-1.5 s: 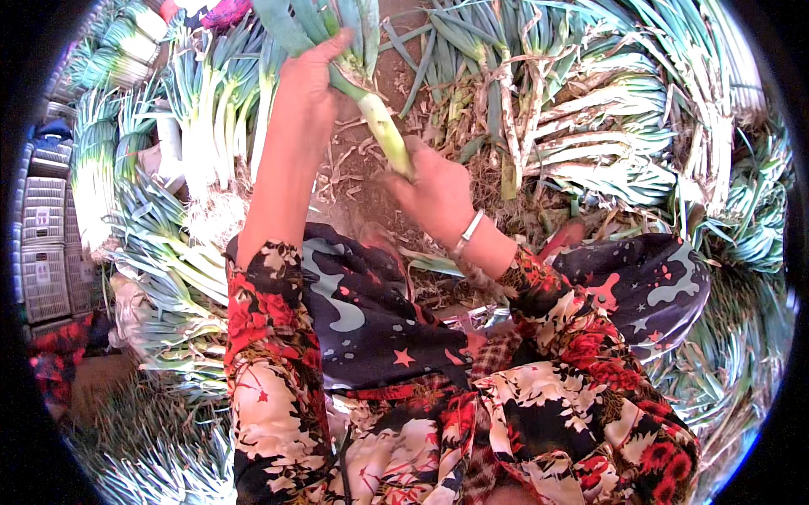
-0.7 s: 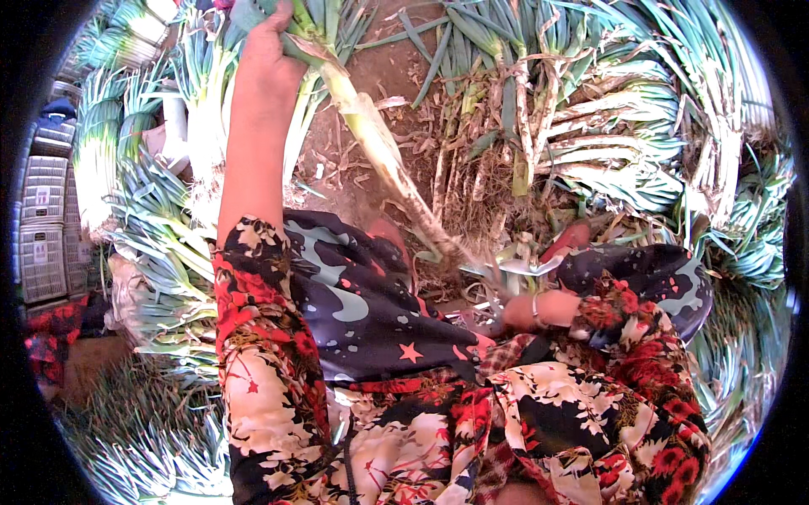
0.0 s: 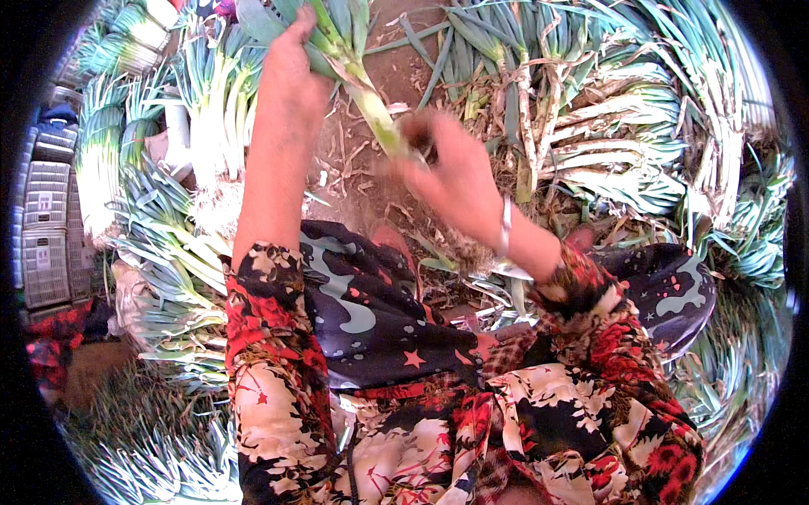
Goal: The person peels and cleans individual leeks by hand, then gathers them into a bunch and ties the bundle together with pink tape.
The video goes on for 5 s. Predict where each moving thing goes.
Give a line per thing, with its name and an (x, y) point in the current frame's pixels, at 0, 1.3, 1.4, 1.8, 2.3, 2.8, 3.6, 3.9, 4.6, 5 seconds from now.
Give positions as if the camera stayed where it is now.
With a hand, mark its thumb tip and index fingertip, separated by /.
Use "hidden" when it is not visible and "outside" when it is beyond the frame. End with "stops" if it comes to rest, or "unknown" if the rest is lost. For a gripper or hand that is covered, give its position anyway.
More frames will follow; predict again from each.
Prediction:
thick leek with green leaves: (382, 126) (405, 117) (372, 106) (358, 137) (395, 128) (379, 107) (267, 34) (266, 130) hidden hidden
slim leek with dirty skin: (525, 107) (525, 107) (525, 107) (525, 107) (525, 107) (525, 107) (525, 107) (524, 110) (493, 120) (216, 226)
strip of pale leek skin: hidden (530, 201) (538, 197) (510, 250) (443, 225) (550, 317) (435, 187) stops
left hand: (305, 10)/(322, 7) (271, 14)/outside (208, 35)/(231, 19) (212, 30)/(238, 21) (328, 26)/(345, 51) (337, 44)/(346, 61) (278, 53)/(263, 54) (253, 169)/(249, 161) (499, 187)/(493, 189) (208, 148)/(206, 160)
right hand: (392, 161)/(407, 136) (560, 171)/(563, 181) (572, 193)/(573, 198) (502, 220)/(480, 190) (452, 233)/(470, 217) (564, 366)/(571, 345) (473, 187)/(479, 160) (528, 180)/(544, 167) (471, 255)/(490, 228) (443, 279)/(442, 275)

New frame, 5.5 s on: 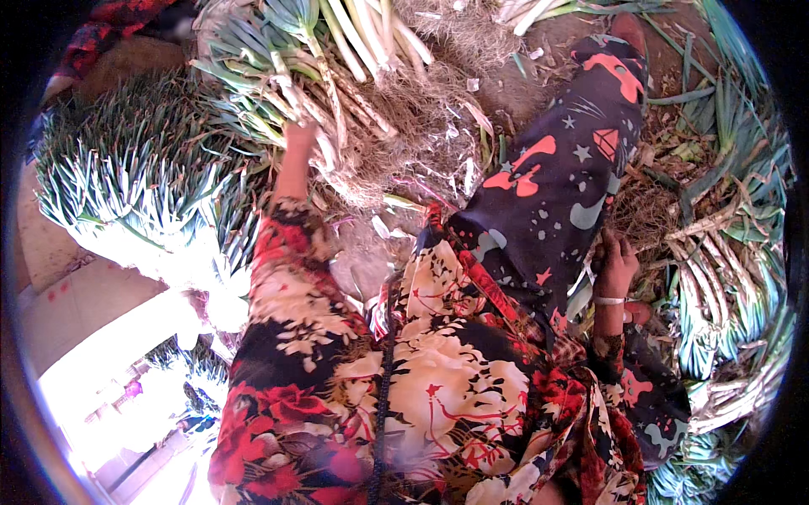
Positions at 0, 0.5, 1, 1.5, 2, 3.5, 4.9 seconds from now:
slim leek with dirty skin: (286, 86) (325, 84) hidden hidden hidden hidden hidden
leek with dry brown skin: (702, 227) (702, 227) (702, 227) (725, 240) (726, 285) (340, 14) hidden
left hand: (313, 122)/(300, 123) (371, 121)/(351, 119) (369, 118)/(359, 105) (356, 110)/(347, 103) (707, 196)/(711, 177) (380, 53)/(374, 55) (778, 189)/(764, 184)
right hand: (611, 234)/(604, 233) (618, 247)/(611, 248) (662, 249)/(659, 250) (691, 252)/(685, 248) (679, 285)/(670, 284) (644, 240)/(645, 231) (699, 296)/(681, 297)

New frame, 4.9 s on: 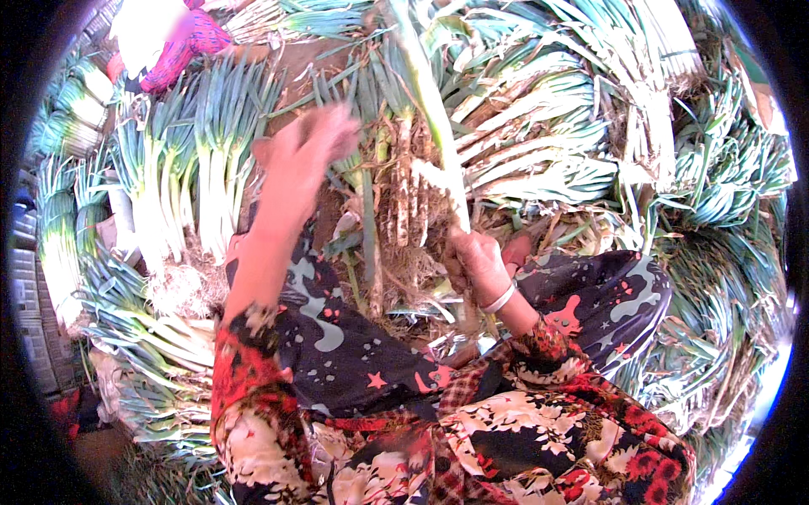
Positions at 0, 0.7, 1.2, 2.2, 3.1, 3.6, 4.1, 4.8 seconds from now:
long thick leek: (440, 133) (435, 164) (417, 177) (382, 166) (406, 149) (399, 145) (394, 154) (379, 193)
strip of pale leek skin: hidden hidden hidden hidden hidden hidden (472, 202) (427, 281)
left hand: (358, 110)/(367, 119) (349, 81)/(352, 94) (391, 82)/(393, 74) (378, 57)/(392, 64) (368, 57)/(386, 60) (380, 60)/(391, 64) (317, 37)/(356, 42) (331, 41)/(357, 60)
right hand: (471, 232)/(467, 251) (447, 258)/(450, 271) (409, 149)/(422, 134) (386, 157)/(401, 143) (410, 168)/(429, 145) (404, 143)/(414, 136) (489, 186)/(483, 187) (389, 183)/(386, 188)

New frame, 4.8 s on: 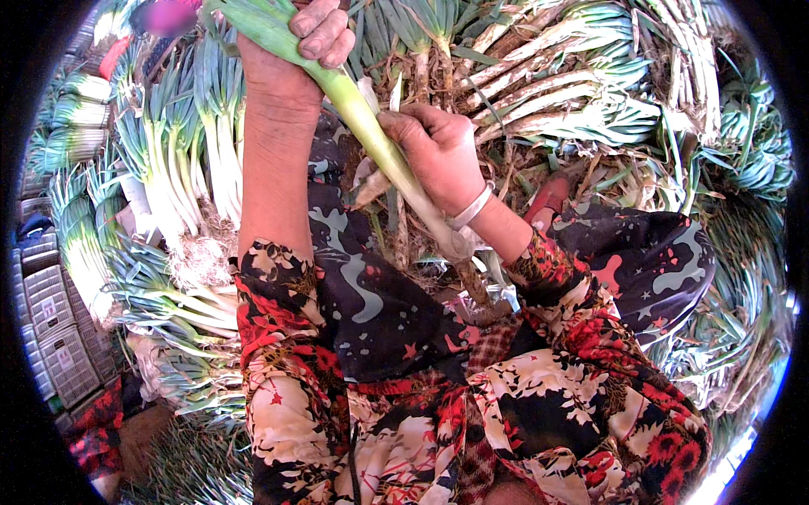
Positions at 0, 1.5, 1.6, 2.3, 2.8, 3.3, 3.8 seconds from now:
long thick leek: (377, 145) (358, 93) (391, 92) (180, 141) (215, 154) hidden hidden
thick leek with a drooping leaf: (393, 174) (393, 174) (393, 174) (393, 174) (395, 162) (379, 122) (413, 102)
strip of pale leek skin: (449, 240) (531, 271) (495, 262) hidden hidden hidden hidden
left hand: outside (308, 13)/(312, 26) (333, 2)/(340, 17) (191, 144)/(172, 134) (229, 163)/(229, 160) (344, 56)/(347, 58) (365, 9)/(376, 8)
right hand: (391, 128)/(389, 133) (555, 303)/(563, 295) (519, 262)/(532, 226) (406, 190)/(424, 193) (418, 208)/(428, 211) (433, 242)/(444, 214) (385, 54)/(412, 20)

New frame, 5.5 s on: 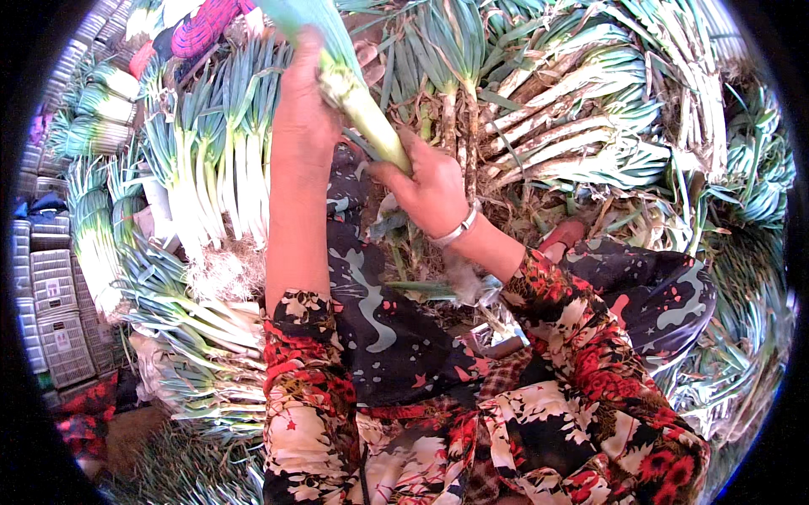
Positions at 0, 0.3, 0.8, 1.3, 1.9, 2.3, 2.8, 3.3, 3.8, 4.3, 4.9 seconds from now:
thick leek with a drooping leaf: (383, 136) (411, 148) (426, 210) (396, 170) (396, 144) (441, 152) (378, 130) (168, 103) (221, 192) hidden hidden
muddy leek: (471, 120) (471, 120) (471, 120) (471, 120) (471, 120) (471, 120) (471, 120) (471, 120) (469, 134) (529, 119) (483, 140)
slim muddy leek: (449, 120) (449, 120) (449, 120) (449, 120) (449, 120) (449, 120) (449, 120) (449, 120) (449, 120) (449, 120) (409, 170)
peeled leek skin with long green leaf: hidden hidden (441, 155) (520, 294) (499, 271) (487, 285) (537, 293) (498, 290) stops
left hand: (309, 33)/(351, 33) (361, 41)/(387, 37) (367, 56)/(387, 64) (297, 46)/(305, 50) (342, 61)/(355, 74) (426, 81)/(418, 95) (370, 62)/(361, 71) (182, 115)/(163, 117) (235, 238)/(225, 227) (369, 127)/(361, 126) (418, 190)/(402, 190)
right hand: (373, 167)/(391, 138) (395, 100)/(393, 96) (437, 162)/(429, 150) (536, 342)/(538, 329) (454, 230)/(466, 214) (490, 263)/(495, 254) (567, 335)/(570, 316) (498, 260)/(503, 250) (460, 178)/(465, 182) (533, 179)/(547, 185) (499, 171)/(481, 173)

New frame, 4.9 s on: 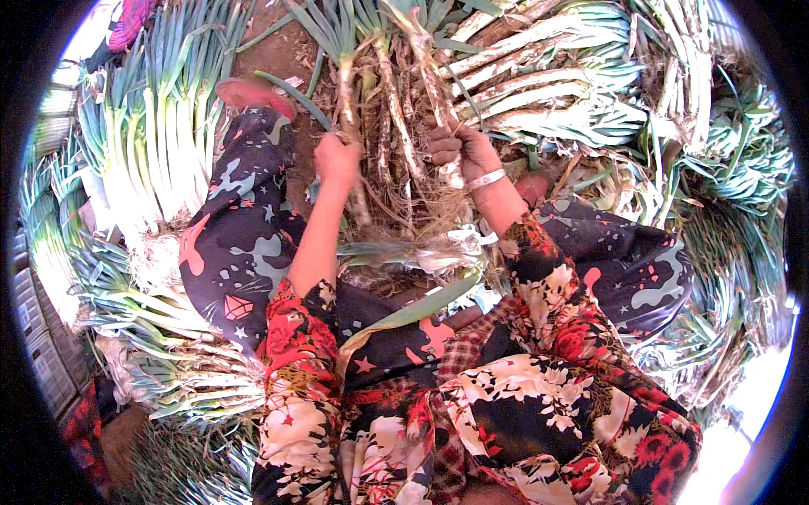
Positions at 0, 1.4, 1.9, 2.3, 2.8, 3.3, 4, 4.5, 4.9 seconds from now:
muddy leek: (432, 86) (420, 72) (421, 103) stops
slim muddy leek: (348, 120) hidden (286, 156) stops
slim curved leek: (397, 114) (345, 115) (360, 141) (306, 142) (335, 135) (346, 168) (201, 387) hidden hidden
small dirty leek: hidden hidden hidden (387, 133) (387, 133) (387, 133) (387, 133) (387, 133) (392, 80)
left hand: (359, 141)/(342, 142) (364, 137)/(366, 138) (387, 149)/(385, 152) (334, 142)/(331, 135) (359, 142)/(354, 134) (382, 196)/(384, 208) (211, 368)/(213, 372) (239, 368)/(235, 380) (156, 274)/(136, 267)
right hand: (450, 120)/(429, 122) (426, 108)/(419, 120) (393, 183)/(403, 178) (569, 150)/(564, 141) (696, 258)/(699, 253) (700, 227)/(708, 211) (441, 154)/(438, 151) (376, 157)/(400, 116) (405, 102)/(414, 70)

